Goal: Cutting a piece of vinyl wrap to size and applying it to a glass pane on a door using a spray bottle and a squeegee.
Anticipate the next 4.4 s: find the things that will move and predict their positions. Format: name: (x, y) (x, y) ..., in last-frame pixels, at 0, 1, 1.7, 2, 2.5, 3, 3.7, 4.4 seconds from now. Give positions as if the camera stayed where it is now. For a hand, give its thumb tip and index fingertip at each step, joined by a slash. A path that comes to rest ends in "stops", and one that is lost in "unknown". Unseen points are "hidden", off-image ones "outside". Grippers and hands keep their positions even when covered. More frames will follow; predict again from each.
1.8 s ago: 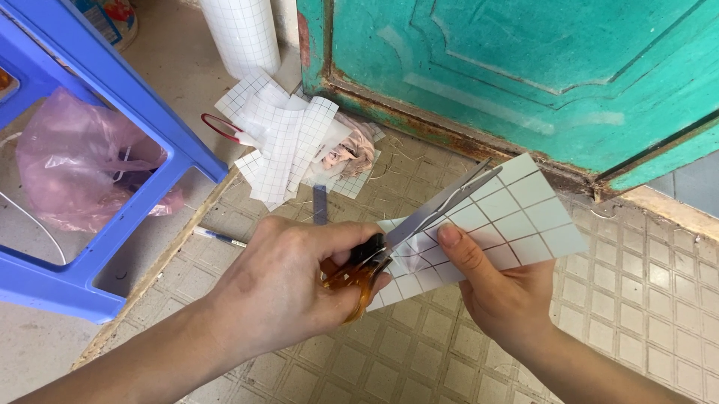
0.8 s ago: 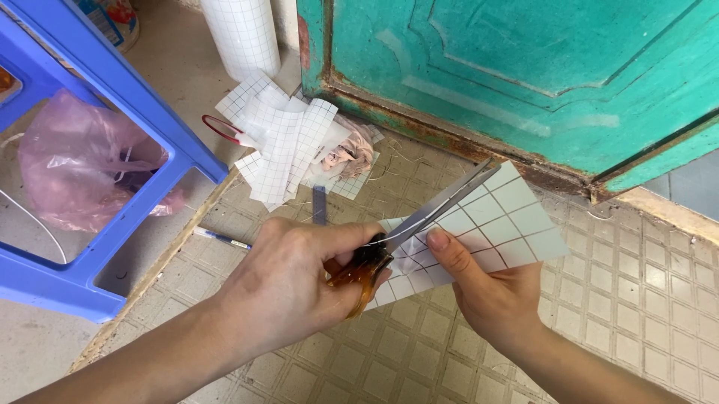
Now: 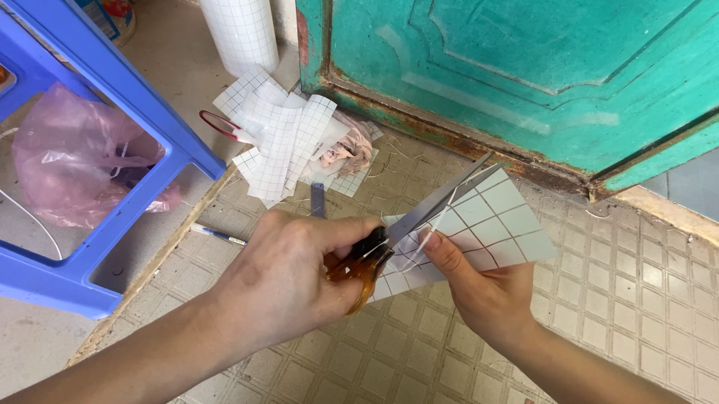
amber-handled scissors: (385, 240) (388, 242) (389, 241) (389, 239) (345, 173) (289, 150) (298, 161) (302, 176)
small grid-backed vinyl piece: (470, 233) (468, 234) (462, 239) (460, 237) (448, 227) (394, 201) (382, 250) (366, 261)
left hand: (356, 275)/(384, 256) (363, 275)/(397, 237) (363, 275)/(396, 243) (369, 266)/(395, 243) (374, 224)/(357, 156) (325, 196)/(314, 158) (329, 214)/(320, 172) (320, 222)/(318, 182)
right hand: (432, 242)/(434, 228) (430, 241)/(427, 230) (424, 248)/(421, 236) (421, 245)/(420, 239) (435, 226)/(448, 205) (482, 189)/(455, 188) (434, 225)/(428, 211) (417, 254)/(406, 255)

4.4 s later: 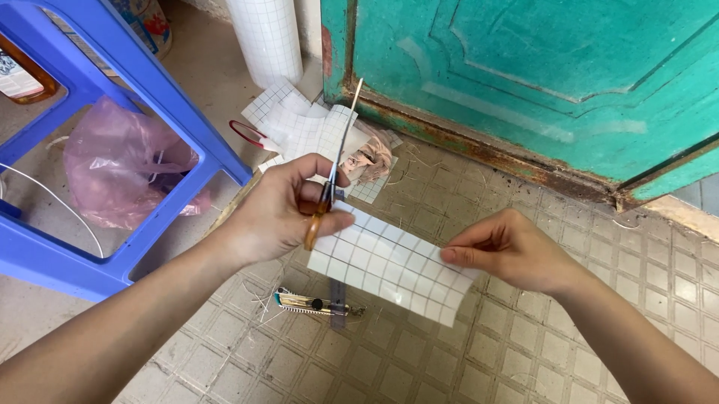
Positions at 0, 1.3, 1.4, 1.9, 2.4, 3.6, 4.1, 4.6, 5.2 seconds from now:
amber-handled scissors: (331, 182) (300, 142) (302, 146) (340, 204) (445, 283) (431, 274) (431, 266) (433, 277) (436, 276)
small grid-backed vinyl piece: (391, 264) (433, 244) (419, 247) (507, 207) (661, 209) (620, 222) (622, 206) (627, 218) (632, 223)
left hand: (347, 226)/(346, 188) (350, 199)/(335, 156) (351, 202)/(338, 159) (389, 247)/(375, 196) (441, 319)/(442, 284) (397, 302)/(425, 267) (422, 304)/(431, 260) (408, 310)/(425, 280) (410, 306)/(427, 274)
right hand: (441, 258)/(430, 259) (482, 212)/(385, 294) (494, 236)/(375, 302) (475, 238)/(488, 203) (547, 246)/(558, 202) (535, 246)/(560, 188) (527, 233)/(549, 189) (525, 246)/(559, 181) (525, 247)/(569, 174)

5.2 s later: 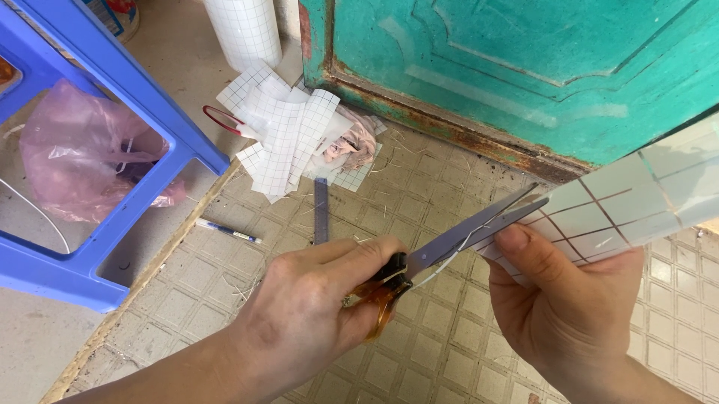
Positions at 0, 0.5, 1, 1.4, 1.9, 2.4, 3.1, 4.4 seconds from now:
amber-handled scissors: (411, 265) (409, 261) (408, 258) (408, 257) (411, 257) (410, 257) (409, 256) (327, 182)
small grid-backed vinyl piece: (612, 204) (603, 202) (600, 198) (596, 197) (593, 198) (597, 199) (596, 192) (450, 177)
left hand: (385, 296)/(402, 262) (379, 294)/(401, 260) (380, 285)/(403, 247) (378, 292)/(402, 251) (379, 292)/(404, 250) (376, 290)/(403, 246) (377, 279)/(402, 243) (364, 219)/(346, 199)
right hand: (503, 232)/(549, 154) (494, 229)/(542, 157) (490, 229)/(536, 153) (482, 232)/(528, 162) (478, 236)/(519, 171) (477, 237)/(522, 175) (474, 239)/(509, 186) (409, 255)/(419, 222)

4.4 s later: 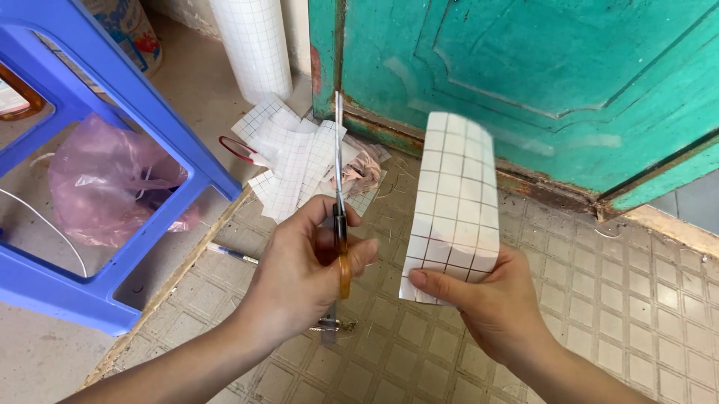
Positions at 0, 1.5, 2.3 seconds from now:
amber-handled scissors: (340, 213) (277, 270) (283, 258)
small grid-backed vinyl piece: (453, 208) (445, 231) (468, 173)
left hand: (375, 247)/(357, 228) (280, 295)/(270, 275) (335, 263)/(332, 239)
right hand: (416, 281)/(425, 249) (454, 247)/(439, 203) (474, 177)/(470, 143)

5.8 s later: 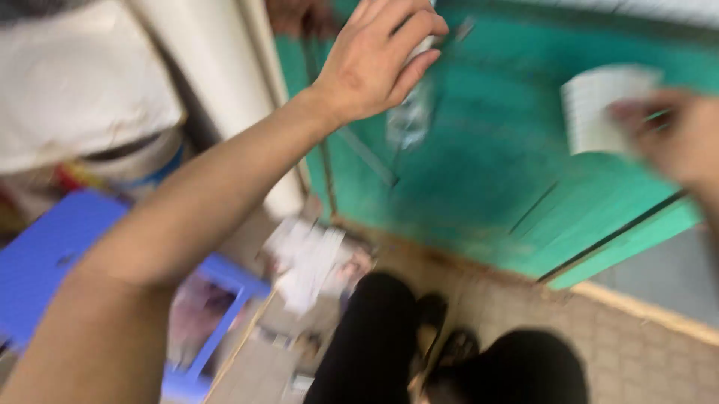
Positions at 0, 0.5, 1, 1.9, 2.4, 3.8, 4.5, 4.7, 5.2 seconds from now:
small grid-backed vinyl piece: (607, 109) hidden hidden (422, 270) (439, 270) (496, 302) (475, 283) (470, 278) (486, 296)
metal utility knife: (316, 382) (316, 382) (312, 388) (293, 379) (288, 378) (156, 315) (171, 313) (176, 314) (348, 340)
left hand: (435, 54)/(436, 43) (291, 382)/(295, 368) (300, 388)/(310, 379) (291, 393)/(286, 382) (284, 392)/(279, 381) (169, 319)/(156, 307) (187, 311)/(171, 310) (189, 312)/(181, 307) (369, 336)/(353, 329)

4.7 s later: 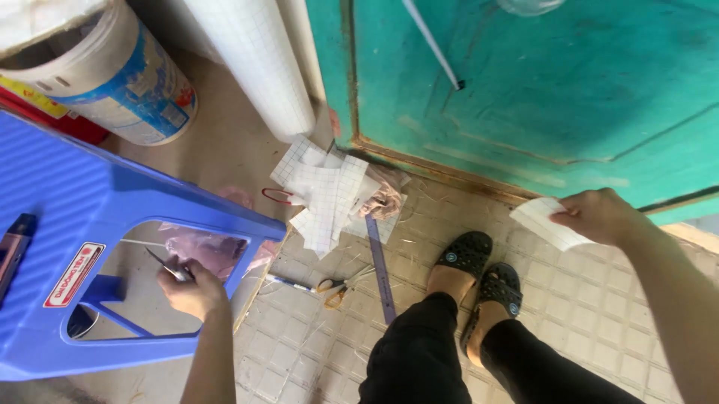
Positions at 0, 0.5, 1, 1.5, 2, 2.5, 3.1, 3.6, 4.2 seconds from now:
small grid-backed vinyl piece: (550, 222) (566, 244) (607, 235) (630, 275) (617, 261) (660, 141) hidden hidden hidden
metal utility knife: (175, 270) (382, 286) (363, 283) (304, 227) (333, 214) (500, 149) hidden outside outside
metal ruler: (380, 269) (380, 269) (377, 273) (314, 218) (346, 208) (393, 265) stops
left hand: (190, 269)/(179, 263) (406, 283)/(387, 275) (376, 283)/(364, 280) (316, 225)/(310, 227) (345, 207)/(340, 212) (527, 161)/(515, 176) unknown
right hand: (553, 218)/(574, 231) (568, 231)/(582, 244) (611, 219)/(618, 230) (629, 259)/(636, 264) (621, 240)/(624, 250) (674, 142)/(674, 121) unknown

